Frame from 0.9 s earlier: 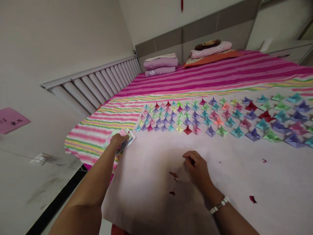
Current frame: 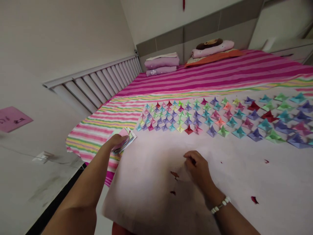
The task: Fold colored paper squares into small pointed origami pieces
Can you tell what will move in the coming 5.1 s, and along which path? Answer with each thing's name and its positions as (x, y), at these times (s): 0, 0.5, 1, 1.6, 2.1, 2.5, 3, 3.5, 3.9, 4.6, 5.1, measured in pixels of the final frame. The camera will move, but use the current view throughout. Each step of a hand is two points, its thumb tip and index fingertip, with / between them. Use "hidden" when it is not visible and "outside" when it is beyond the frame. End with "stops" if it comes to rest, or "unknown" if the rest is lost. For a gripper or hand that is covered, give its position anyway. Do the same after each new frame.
pink paper square: (122, 134) (121, 136) (122, 135) (122, 135) (122, 135) (122, 135) (121, 134) (96, 131) (130, 159) (157, 206) (164, 192)
right hand: (189, 159)/(185, 158) (189, 160)/(185, 158) (189, 160)/(184, 158) (189, 159)/(185, 158) (189, 160)/(185, 158) (189, 159)/(185, 158) (189, 160)/(185, 158) (188, 159)/(184, 158) (188, 154)/(187, 155) (173, 185)/(175, 181) (184, 178)/(188, 181)

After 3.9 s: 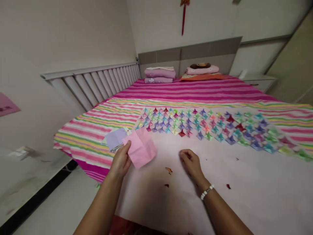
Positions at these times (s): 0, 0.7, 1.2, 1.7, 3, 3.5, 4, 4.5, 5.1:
pink paper square: (140, 148) (167, 176) (171, 169) (166, 163) (173, 159) (171, 162) (177, 168) (177, 169) (178, 176)
left hand: (132, 140)/(135, 138) (170, 164)/(173, 156) (162, 167)/(163, 164) (170, 163)/(174, 163) (173, 172)/(174, 170) (172, 169)/(173, 170) (172, 172)/(169, 159) (170, 169)/(171, 172) (172, 170)/(168, 179)
right hand: (182, 152)/(181, 153) (172, 171)/(172, 170) (180, 166)/(182, 170) (177, 169)/(177, 164) (174, 174)/(174, 174) (173, 175)/(176, 159) (174, 171)/(173, 168) (173, 170)/(180, 157) (184, 156)/(184, 160)

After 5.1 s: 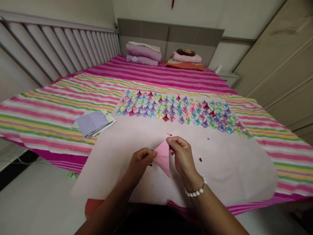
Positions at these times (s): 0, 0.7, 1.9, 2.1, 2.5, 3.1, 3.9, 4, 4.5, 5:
pink paper square: (163, 156) (152, 146) (159, 158) (159, 157) (159, 154) (157, 151) (157, 154) (157, 152) (160, 147) (156, 146)
left hand: (156, 152)/(152, 160) (145, 145)/(143, 153) (154, 151)/(153, 159) (153, 151)/(152, 159) (155, 150)/(153, 156) (159, 155)/(159, 146) (156, 150)/(159, 149) stops
right hand: (169, 138)/(168, 141) (161, 148)/(162, 149) (164, 144)/(163, 150) (163, 147)/(162, 147) (160, 155)/(159, 154) (161, 153)/(154, 152) (162, 149)/(160, 148) (163, 148)/(161, 148) (160, 152)/(161, 151) (158, 153)/(159, 154)

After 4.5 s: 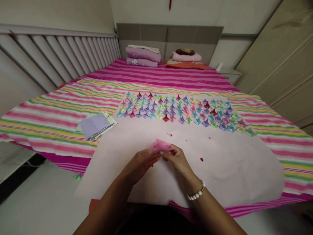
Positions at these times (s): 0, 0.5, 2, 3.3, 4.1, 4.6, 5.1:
right hand: (159, 152)/(161, 151) (158, 154)/(159, 155) (159, 154)/(161, 155) (160, 153)/(160, 154) (158, 152)/(160, 153) (157, 150)/(160, 153) (163, 146)/(163, 151)

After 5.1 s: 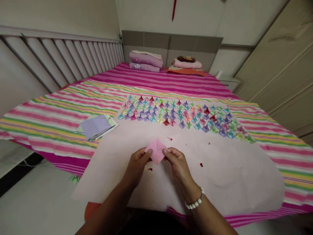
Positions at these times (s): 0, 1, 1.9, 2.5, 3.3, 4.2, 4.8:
pink paper square: (157, 151) (157, 155) (156, 156) (155, 158) (154, 159) (156, 157) (158, 155)
left hand: (153, 149)/(157, 152) (155, 160)/(155, 150) (153, 158)/(157, 156) (154, 157)/(155, 160) (151, 157)/(154, 159) (156, 153)/(158, 154) (153, 152)/(156, 157)
right hand: (164, 150)/(163, 156) (161, 157)/(160, 152) (159, 158)/(157, 154) (159, 157)/(159, 158) (158, 158)/(159, 160) (157, 157)/(159, 160) (158, 154)/(161, 158)

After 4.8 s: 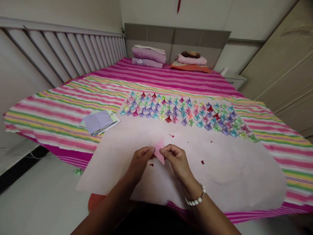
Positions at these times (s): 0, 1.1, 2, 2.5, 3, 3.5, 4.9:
left hand: (155, 148)/(157, 153) (158, 148)/(162, 157) (157, 148)/(161, 155) (156, 149)/(159, 152) (157, 151)/(155, 143) (160, 153)/(160, 146) (166, 163)/(165, 148)
right hand: (160, 150)/(162, 154) (163, 146)/(162, 153) (163, 147)/(162, 152) (162, 152)/(161, 151) (161, 153)/(163, 156) (160, 152)/(155, 148) (167, 149)/(165, 146)

